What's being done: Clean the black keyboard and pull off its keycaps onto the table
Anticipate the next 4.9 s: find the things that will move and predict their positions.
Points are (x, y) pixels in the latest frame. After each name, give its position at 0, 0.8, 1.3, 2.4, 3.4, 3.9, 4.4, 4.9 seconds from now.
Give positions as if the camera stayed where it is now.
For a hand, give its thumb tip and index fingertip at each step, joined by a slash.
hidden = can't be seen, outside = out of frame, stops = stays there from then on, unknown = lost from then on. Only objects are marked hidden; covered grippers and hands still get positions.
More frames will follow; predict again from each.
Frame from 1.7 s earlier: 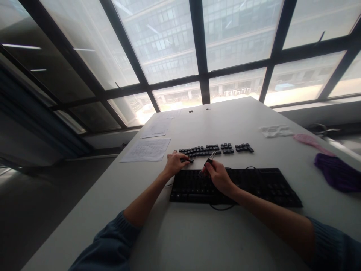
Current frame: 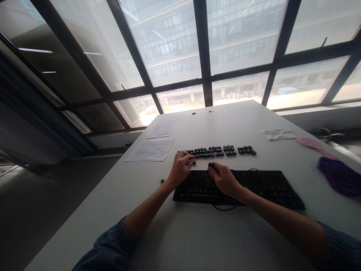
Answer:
wire keycap puller with black handle: (212, 165) (206, 175) (209, 172) (211, 168) (212, 166) (214, 163) (214, 170) (213, 172)
left hand: (193, 161)/(196, 159) (211, 188)/(209, 187) (207, 183)/(208, 179) (208, 183)/(208, 179) (199, 162)/(198, 160) (198, 160)/(199, 157) (205, 178)/(209, 179) (206, 182)/(212, 183)
right hand: (208, 168)/(212, 175) (207, 181)/(205, 186) (209, 174)/(210, 179) (209, 172)/(212, 179) (210, 169)/(211, 178) (211, 165)/(212, 175) (213, 174)/(216, 181) (213, 175)/(215, 181)

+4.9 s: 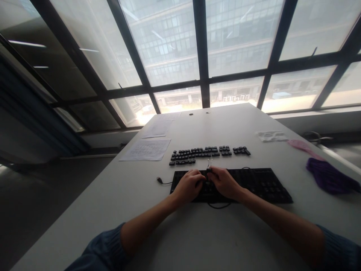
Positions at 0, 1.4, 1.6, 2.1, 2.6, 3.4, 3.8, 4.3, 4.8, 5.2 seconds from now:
wire keycap puller with black handle: (209, 171) (210, 171) (212, 168) (214, 166) (219, 161) (210, 172) (213, 177) (215, 169) (219, 166) (218, 165)
black keycap: hidden hidden hidden hidden hidden hidden hidden hidden (213, 176) (202, 158)
left hand: (202, 181)/(207, 182) (208, 184)/(208, 178) (208, 186)/(211, 182) (199, 160)/(198, 158) (198, 161)/(198, 157) (211, 186)/(212, 183) (214, 186)/(214, 185) (214, 184)/(213, 176) (211, 177)/(212, 173) (203, 161)/(203, 159)
right hand: (208, 174)/(210, 180) (210, 174)/(210, 179) (211, 172)/(212, 178) (212, 169)/(211, 176) (215, 163)/(215, 171) (212, 177)/(211, 183) (214, 180)/(214, 186) (215, 172)/(215, 178) (216, 169)/(216, 175) (216, 168)/(216, 176)

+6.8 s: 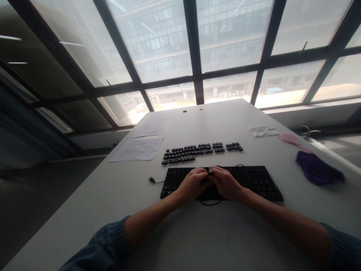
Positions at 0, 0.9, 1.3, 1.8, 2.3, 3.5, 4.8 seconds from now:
wire keycap puller with black handle: (209, 172) (213, 165) (211, 165) (214, 163) (216, 161) (215, 166) (216, 170)
black keycap: hidden hidden hidden (206, 168) (197, 156) stops
left hand: (212, 183)/(211, 183) (210, 182)/(211, 178) (211, 184)/(212, 178) (204, 169)/(204, 165) (198, 157)/(198, 156) (206, 173)/(212, 173) (215, 182)/(215, 180)
right hand: (210, 176)/(212, 183) (211, 168)/(213, 175) (211, 169)/(213, 175) (213, 165)/(213, 173) (214, 163)/(213, 172) (216, 169)/(219, 175) (216, 172)/(218, 178)

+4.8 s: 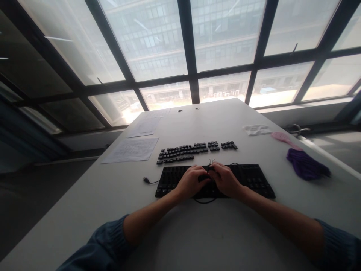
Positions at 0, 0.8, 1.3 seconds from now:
left hand: (210, 181)/(210, 179) (209, 180)/(211, 176) (200, 163)/(200, 160)

